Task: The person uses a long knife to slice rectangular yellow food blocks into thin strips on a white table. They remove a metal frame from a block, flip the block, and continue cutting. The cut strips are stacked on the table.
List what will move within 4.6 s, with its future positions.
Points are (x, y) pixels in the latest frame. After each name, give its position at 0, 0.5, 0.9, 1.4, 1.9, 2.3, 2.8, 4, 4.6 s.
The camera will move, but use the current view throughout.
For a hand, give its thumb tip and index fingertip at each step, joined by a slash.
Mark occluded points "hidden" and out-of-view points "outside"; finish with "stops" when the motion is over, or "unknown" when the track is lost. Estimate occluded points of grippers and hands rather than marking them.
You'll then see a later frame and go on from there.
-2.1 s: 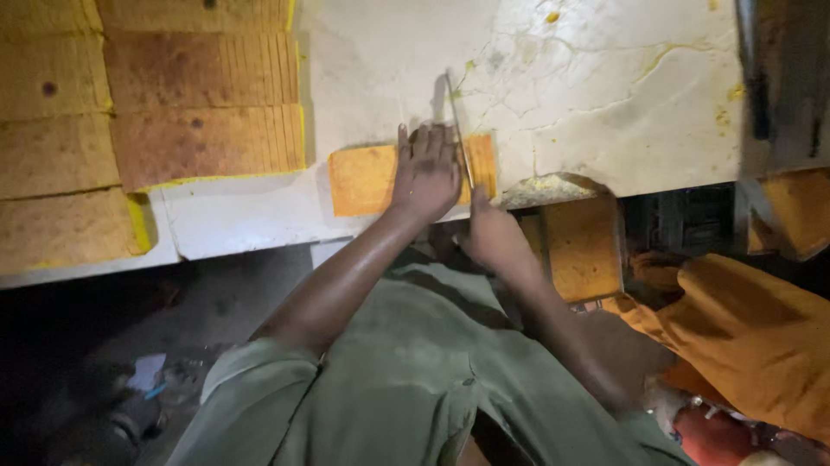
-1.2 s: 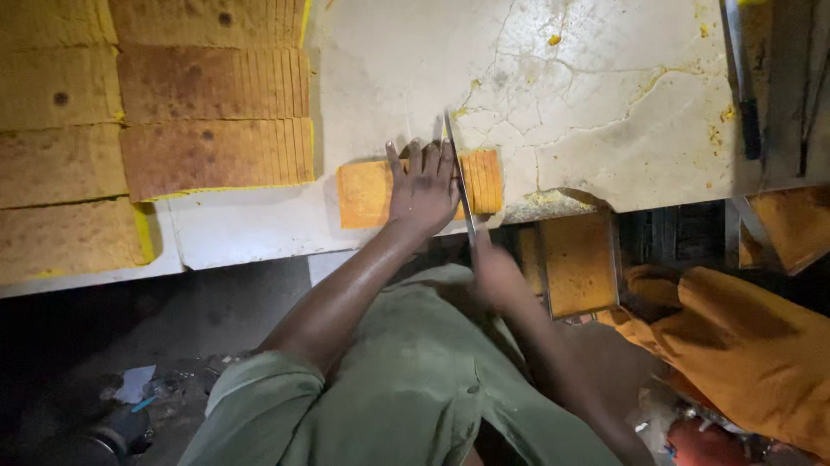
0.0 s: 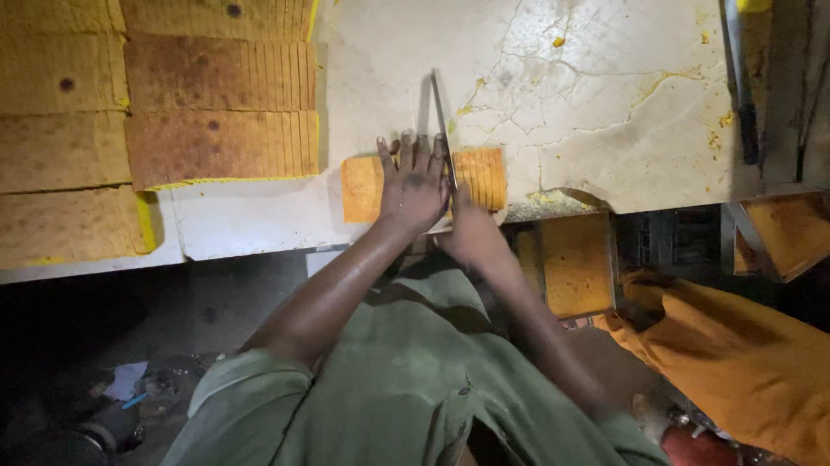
long bread knife with riveted handle: (449, 153) (448, 166) (453, 244) (446, 228) (422, 152) (432, 201) (436, 250) (400, 169) (406, 168)
left hand: (445, 183)/(436, 138) (438, 177)/(428, 135) (435, 188)/(425, 145) (427, 188)/(416, 145) (420, 186)/(408, 143) (419, 193)/(406, 150) (410, 194)/(399, 149) (396, 197)/(385, 160) (396, 191)/(385, 149)
right hand: (445, 245)/(466, 199) (440, 243)/(461, 206) (451, 317)/(473, 269) (446, 306)/(465, 250) (426, 245)/(442, 206) (434, 282)/(452, 236) (429, 332)/(446, 280) (395, 249)/(416, 211) (403, 245)/(420, 207)

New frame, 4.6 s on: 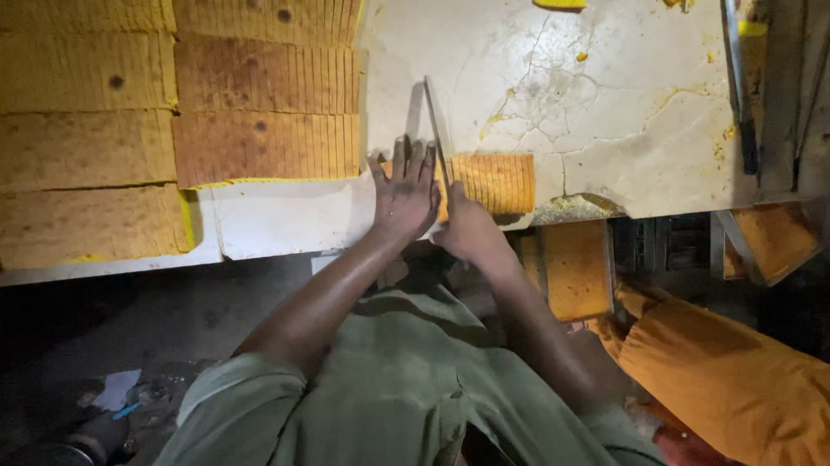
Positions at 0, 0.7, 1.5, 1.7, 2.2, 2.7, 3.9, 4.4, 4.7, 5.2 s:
long bread knife with riveted handle: (442, 160) (434, 153) (437, 190) (447, 243) (482, 198) (455, 154) (467, 232) (445, 147) (459, 240) (447, 201)
rectangular yellow cake block: (458, 185) (461, 184) (461, 186) (463, 188) (479, 182) (500, 180) stops
left hand: (437, 182)/(428, 141) (432, 185)/(423, 144) (427, 187)/(419, 144) (431, 190)/(420, 149) (442, 185)/(436, 145) (451, 184)/(445, 146) (450, 188)/(444, 151) (442, 186)/(434, 145) stops
right hand: (438, 235)/(454, 198) (433, 233)/(449, 197) (442, 270)/(454, 238) (451, 282)/(447, 270) (461, 273)/(478, 256) (456, 233)/(467, 214) (467, 297)/(478, 253) (445, 219)/(457, 197) (466, 293)/(465, 274) (455, 272)/(466, 238)

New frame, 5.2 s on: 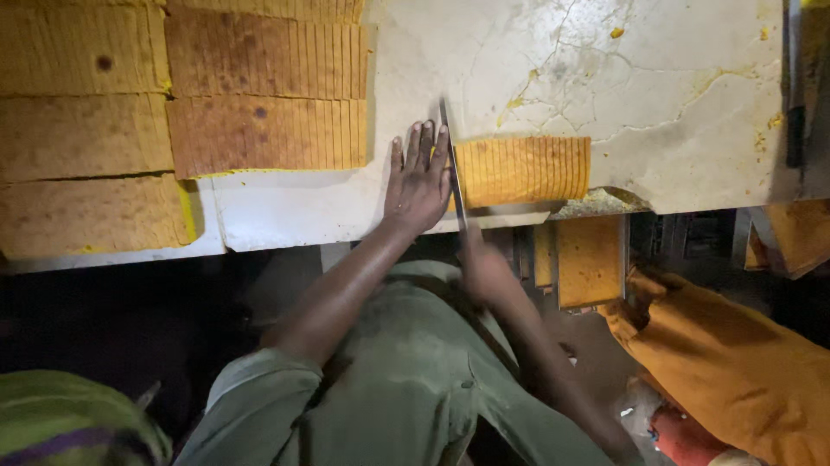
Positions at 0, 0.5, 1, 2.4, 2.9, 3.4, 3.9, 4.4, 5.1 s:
long bread knife with riveted handle: (455, 186) (448, 136) (444, 184) (439, 156) (581, 175) (556, 73) (342, 124) (454, 151) outside
rectangular yellow cake block: (511, 170) (513, 170) (511, 171) (510, 169) (510, 169) (497, 164) (291, 201) (264, 206) (264, 206)
thin yellow cake end slice: hidden hidden hidden (425, 162) (395, 146) (187, 169) outside outside hidden
left hand: (447, 172)/(441, 127) (442, 167)/(436, 126) (440, 175)/(433, 129) (420, 168)/(410, 143) (402, 166)/(394, 160) (449, 212)/(429, 162) (252, 238)/(204, 204) (411, 194)/(408, 151) (449, 173)/(432, 86)
right hand: (462, 262)/(474, 227) (441, 221)/(457, 183) (447, 259)/(459, 224) (428, 241)/(451, 213) (545, 250)/(563, 231) (562, 151)/(569, 137) (376, 204)/(373, 187) (478, 216)/(493, 192) outside

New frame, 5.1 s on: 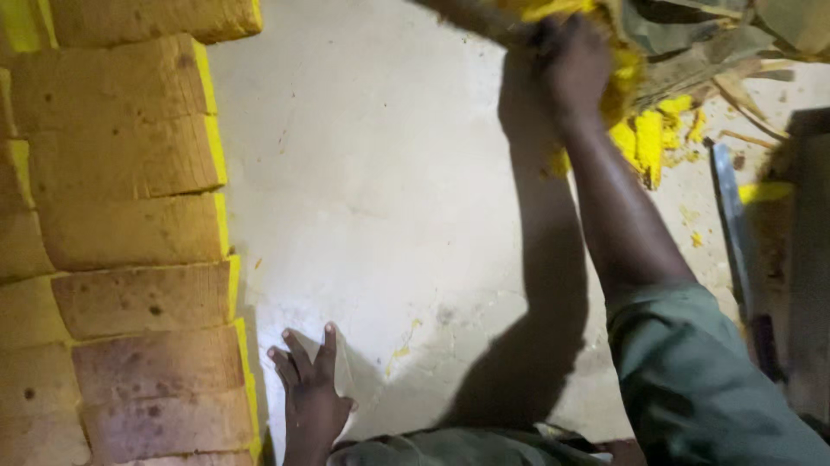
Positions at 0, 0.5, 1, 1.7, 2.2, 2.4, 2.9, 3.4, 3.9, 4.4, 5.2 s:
long bread knife with riveted handle: (486, 19) (590, 208) hidden hidden hidden hidden (677, 205) stops
long thin knife with black handle: (742, 265) (742, 265) (742, 265) (742, 265) (742, 265) (742, 265) (742, 265) (742, 265) (742, 265) (778, 269) (493, 322)
rectangular metal baking tray: (590, 374) (590, 374) (590, 374) (590, 374) (580, 405) (584, 402) outside outside (430, 354) (440, 355) (440, 352)
large paper-lined yellow cake slab: (590, 374) (590, 374) (590, 374) (590, 374) (580, 405) (584, 402) (565, 434) outside (430, 354) stops
left hand: (356, 404)/(330, 322) (353, 401)/(324, 320) (372, 376)/(374, 343) (453, 424)/(455, 372) (465, 437)/(489, 407) (467, 450)/(487, 411) outside/(502, 441) (362, 457)/(365, 434) (332, 390)/(287, 366) (304, 312)/(252, 289) (331, 314)/(310, 295)
right hand: (549, 47)/(542, 24) (603, 271)/(607, 265) (548, 419)/(566, 414) (532, 449)/(533, 445) (560, 387)/(563, 374) (567, 399)/(570, 382) outside outside (734, 334)/(729, 314) (716, 371)/(726, 342) (414, 320)/(355, 304)

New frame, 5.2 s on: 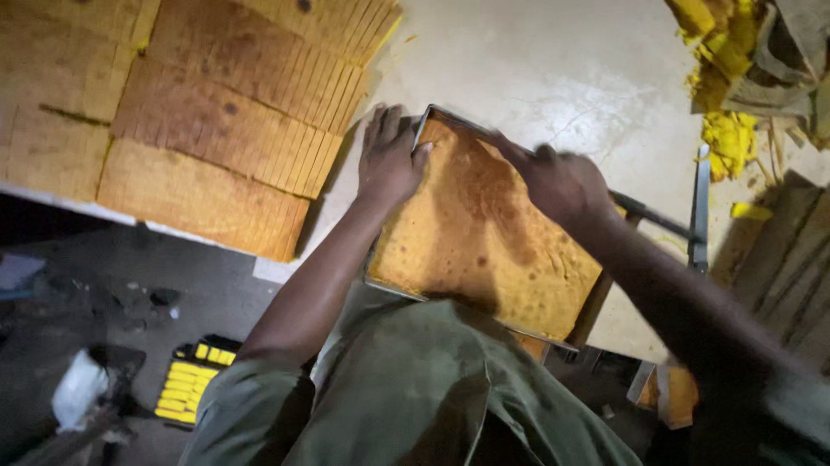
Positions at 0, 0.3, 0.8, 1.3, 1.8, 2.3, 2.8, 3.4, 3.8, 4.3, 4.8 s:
long thin knife with black handle: (610, 197) (593, 155) (752, 197) (626, 306) outside (661, 386) (504, 337) (483, 321) (659, 421) (454, 313) (407, 292)
rectangular metal baking tray: (499, 230) (492, 225) (506, 229) (513, 223) (515, 223) (512, 228) (522, 227) (519, 234) (509, 230) (516, 247) (519, 242)
large paper-lined yellow cake slab: (493, 230) (490, 228) (502, 229) (508, 224) (508, 225) (503, 226) (512, 224) (506, 228) (499, 225) (511, 241) (515, 240)
left hand: (426, 149)/(412, 123) (416, 138)/(408, 116) (418, 145)/(412, 125) (467, 123)/(475, 108) (447, 124)/(458, 119) (399, 170)/(386, 141) (398, 160)/(381, 150) (396, 155)/(376, 141) (397, 155)/(387, 130) (403, 186)/(393, 157) (457, 136)/(440, 135)
right hand: (538, 172)/(495, 134) (515, 141)/(477, 115) (644, 207)/(646, 208) (611, 301)/(630, 270) (579, 378)/(585, 349) (590, 329)/(557, 277) (409, 349)/(385, 337) (396, 303)/(394, 295) (576, 416)/(579, 383) (445, 296)/(456, 254) (398, 201)/(405, 174)

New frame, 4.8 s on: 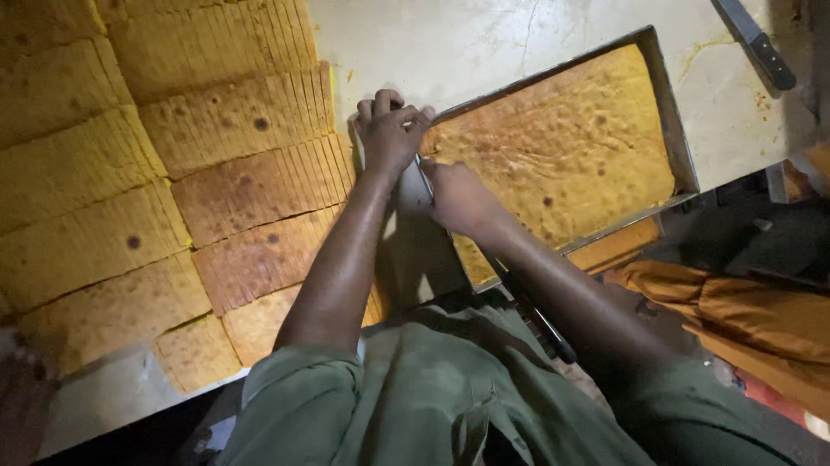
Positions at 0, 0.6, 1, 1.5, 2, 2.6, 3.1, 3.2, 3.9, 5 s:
long thin knife with black handle: (493, 265) (587, 364) (692, 178) (787, 67) stops
rectangular metal baking tray: (555, 155) (552, 161) (549, 165) (567, 157) (552, 151) (544, 125) (551, 122) (555, 128) (657, 25) outside
large paper-lined yellow cake slab: (551, 155) (549, 163) (536, 167) (512, 169) (532, 153) hidden hidden hidden (542, 149) (542, 149)
left hand: (436, 111)/(422, 121) (439, 123)/(421, 119) (425, 115)/(408, 103) (399, 161)/(389, 179) (400, 154)/(394, 178) (408, 234)/(404, 215) (401, 167)/(389, 148) (402, 165)/(393, 147) (389, 166)/(373, 140) (569, 172)/(550, 138)
right hand: (430, 202)/(419, 176) (484, 312)/(483, 290) (687, 146)/(696, 118) (719, 52)/(730, 37) (610, 64)/(615, 75) (675, 161)/(668, 150) (653, 93)/(645, 74) (650, 94)/(643, 71) outside outside

